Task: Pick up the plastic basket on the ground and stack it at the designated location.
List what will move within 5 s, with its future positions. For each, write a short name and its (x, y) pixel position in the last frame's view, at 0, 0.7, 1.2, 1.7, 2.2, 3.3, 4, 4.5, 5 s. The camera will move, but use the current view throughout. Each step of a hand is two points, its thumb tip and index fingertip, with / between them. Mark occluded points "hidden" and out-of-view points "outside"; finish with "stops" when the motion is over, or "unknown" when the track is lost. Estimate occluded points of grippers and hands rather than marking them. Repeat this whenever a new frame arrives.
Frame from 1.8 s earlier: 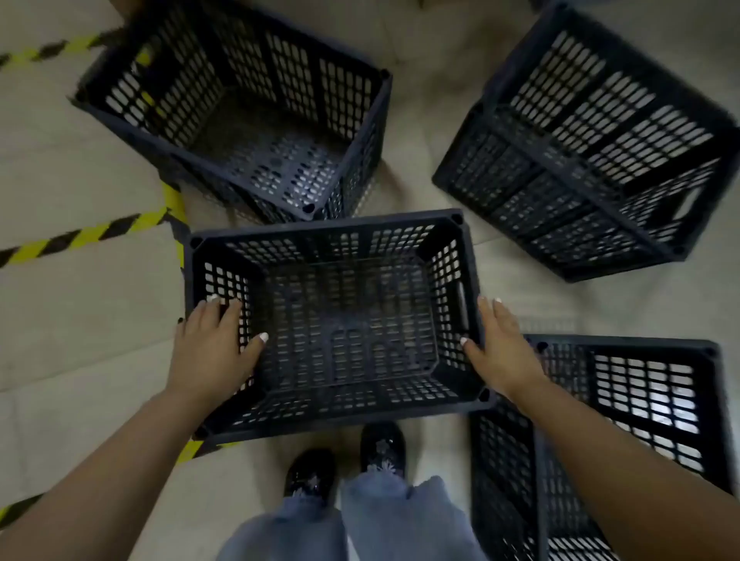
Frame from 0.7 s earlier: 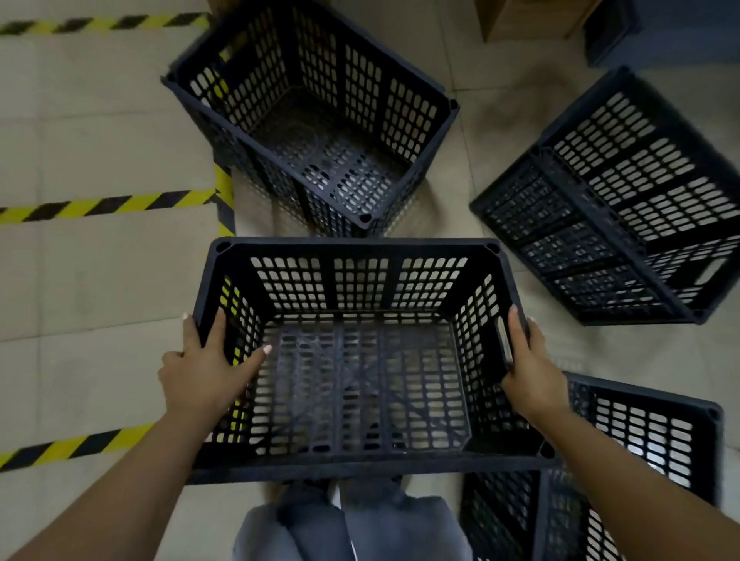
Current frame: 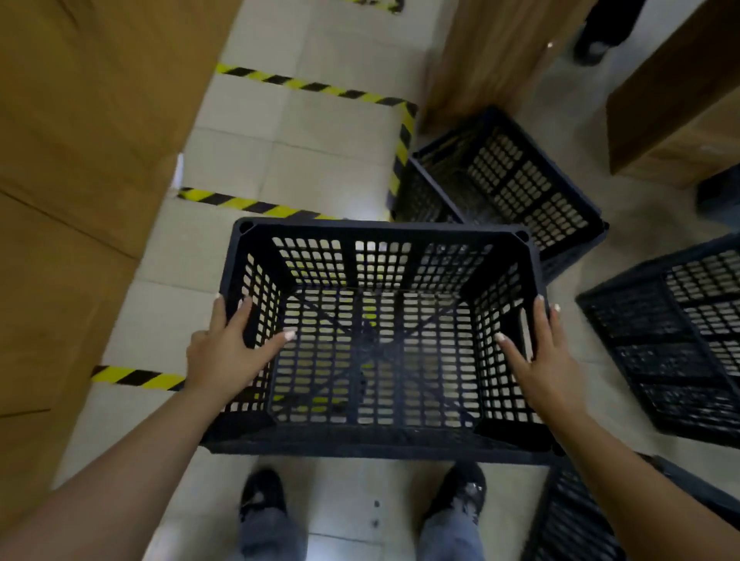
black perforated plastic basket: (379, 341) (263, 302) (281, 294) (284, 290) (429, 306) stops
black perforated plastic basket: (601, 520) (601, 520) (601, 520) (601, 520) (601, 520) (601, 520) (601, 520) outside outside
left hand: (289, 332)/(247, 295) (145, 265)/(122, 246) (191, 263)/(176, 241) (197, 267)/(174, 241) (236, 241)/(234, 205) outside outside (708, 527)/outside (675, 481)/(738, 501)
right hand: (499, 336)/(539, 297) (333, 283)/(370, 253) (318, 284)/(354, 269) (320, 294)/(353, 274) (321, 279)/(372, 259) outside outside outside outside

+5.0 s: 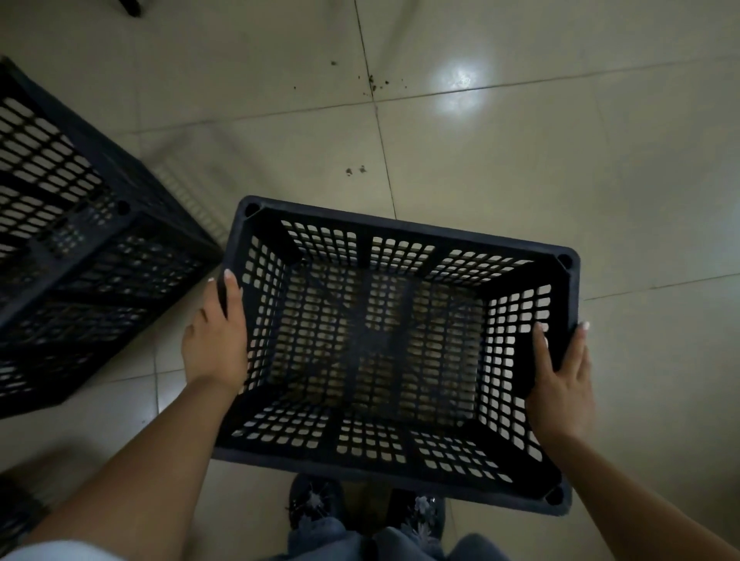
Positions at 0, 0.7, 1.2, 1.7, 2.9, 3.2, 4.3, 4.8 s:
black perforated plastic basket: (391, 353) (337, 418) (215, 538) outside outside outside outside outside
left hand: (231, 362)/(223, 283) outside unknown
right hand: (531, 392)/(543, 325) (681, 425)/(628, 275) outside/(32, 512) unknown

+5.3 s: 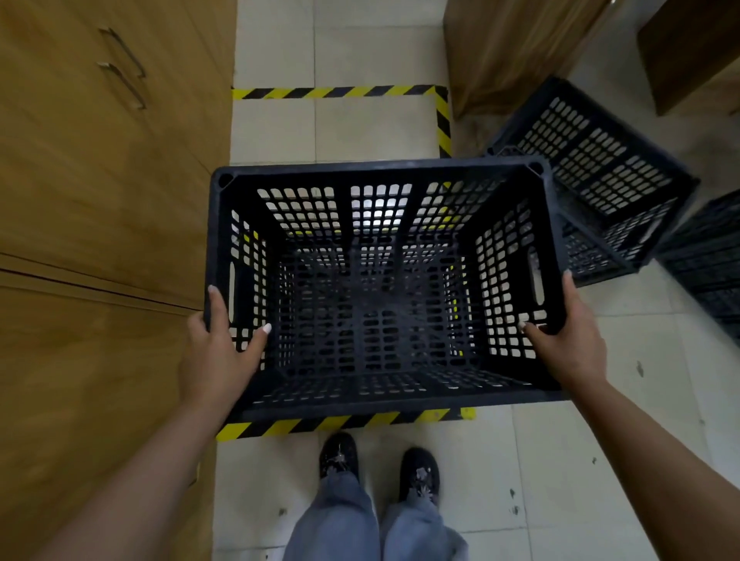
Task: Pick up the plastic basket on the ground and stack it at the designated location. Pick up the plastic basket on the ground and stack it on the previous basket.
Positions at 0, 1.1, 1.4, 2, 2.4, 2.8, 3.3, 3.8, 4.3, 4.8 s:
black perforated plastic basket: (382, 291) (373, 283) (373, 273) (375, 258) (377, 261) (377, 263) (383, 273) (386, 286) (388, 279) (303, 287)
left hand: (266, 329)/(215, 285) (264, 338)/(215, 289) (270, 376)/(208, 336) (282, 379)/(212, 338) (287, 385)/(212, 342) (287, 392)/(228, 347) (284, 396)/(234, 350) (295, 400)/(240, 355) (301, 392)/(244, 347) (625, 308)/(568, 236)
right hand: (523, 321)/(570, 270) (530, 337)/(570, 279) (554, 361)/(578, 311) (540, 363)/(573, 316) (524, 360)/(566, 322) (509, 381)/(537, 335) (514, 392)/(533, 347) (515, 392)/(534, 351) (524, 390)/(549, 340) outside

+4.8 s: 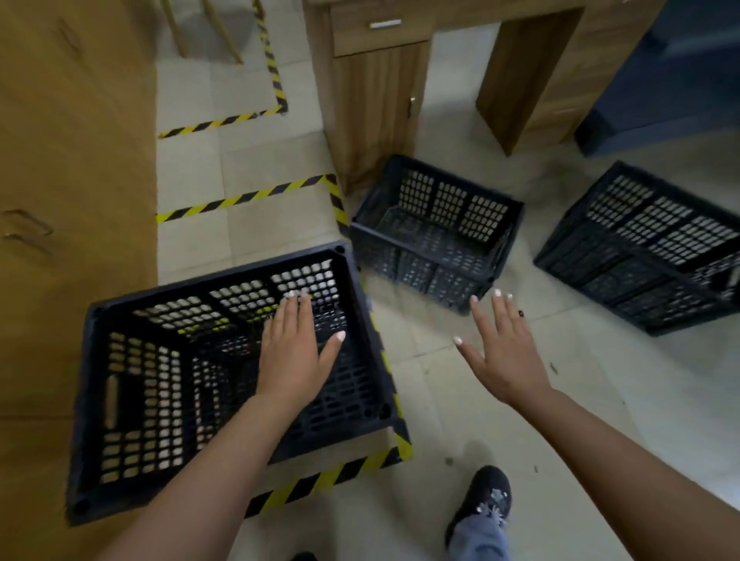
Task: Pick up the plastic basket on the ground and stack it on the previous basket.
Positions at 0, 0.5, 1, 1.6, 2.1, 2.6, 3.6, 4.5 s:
black plastic basket with notched rim: (437, 231) (437, 231) (437, 231) (437, 231) (461, 225) (464, 226) (580, 144) (501, 194)
left hand: (342, 327)/(301, 287) (479, 242)/(444, 209) (436, 175)/(415, 151) (407, 197)/(390, 180) (410, 217)/(396, 196) (405, 217)/(395, 199) (474, 111)/(436, 90) (317, 142)/(227, 117)
right hand: (458, 334)/(476, 295) (588, 258)/(601, 228) (539, 186)/(546, 175) (496, 248)/(500, 260) (534, 250)/(535, 229) (539, 244)/(542, 212) (698, 121)/(718, 92) (666, 101)/(677, 51)

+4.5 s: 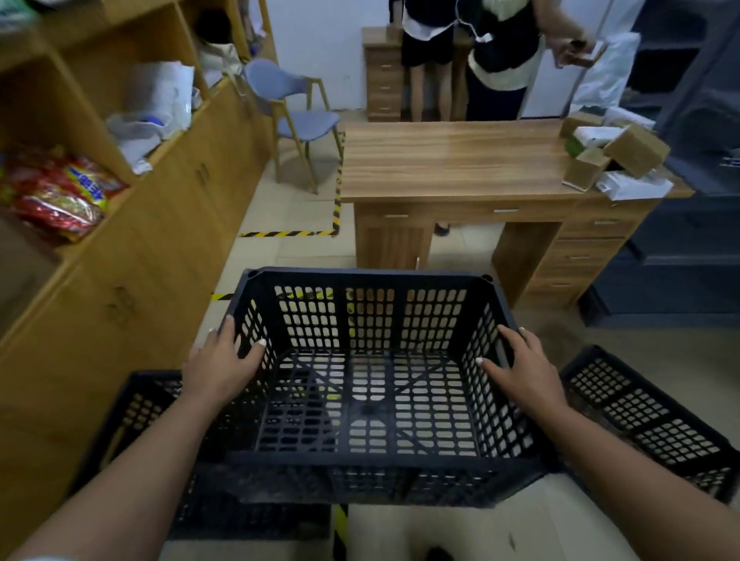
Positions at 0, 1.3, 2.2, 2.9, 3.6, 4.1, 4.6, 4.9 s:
black plastic basket with notched rim: (370, 387) (167, 408) (149, 423) (133, 413) (134, 418) (130, 418) (117, 425) (114, 425)
left hand: (262, 340)/(226, 315) (37, 371)/(24, 351) (7, 446)/(0, 393) outside outside/(3, 394) outside/(1, 390) outside outside
right hand: (478, 358)/(500, 325) (256, 381)/(291, 350) (271, 437)/(276, 375) (261, 421)/(261, 364) (265, 419)/(264, 366) (264, 422)/(267, 369) (235, 456)/(255, 406) (218, 477)/(250, 433)

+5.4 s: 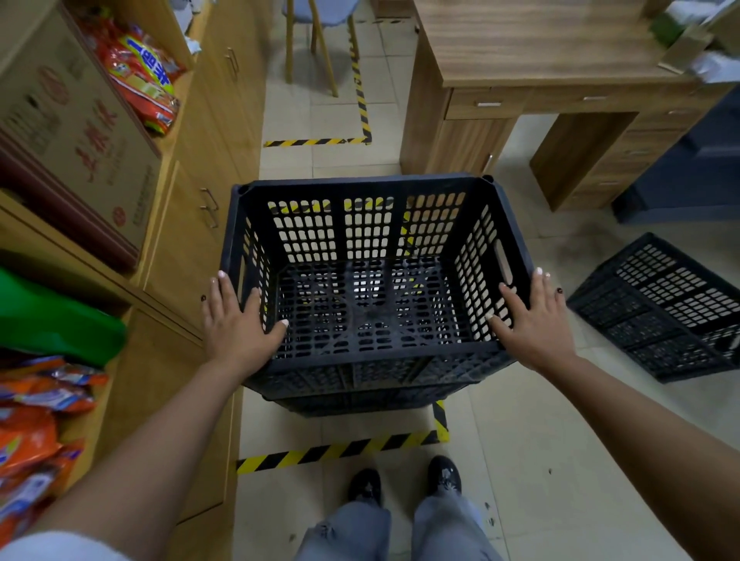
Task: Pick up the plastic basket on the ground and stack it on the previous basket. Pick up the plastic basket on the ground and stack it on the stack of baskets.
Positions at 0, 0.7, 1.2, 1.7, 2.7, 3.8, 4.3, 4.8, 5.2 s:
black plastic basket with notched rim: (376, 283) (378, 283) (381, 283) (379, 279) (391, 294) hidden hidden hidden hidden
left hand: (286, 317)/(253, 284) (288, 318)/(261, 288) (288, 327)/(263, 297) (290, 323)/(266, 299) (387, 301)/(356, 253) outside outside outside (711, 226)/(702, 214)
right hand: (491, 313)/(505, 282) (485, 314)/(501, 284) (485, 314)/(500, 288) (485, 307)/(499, 281) (578, 310)/(575, 264) outside outside outside outside

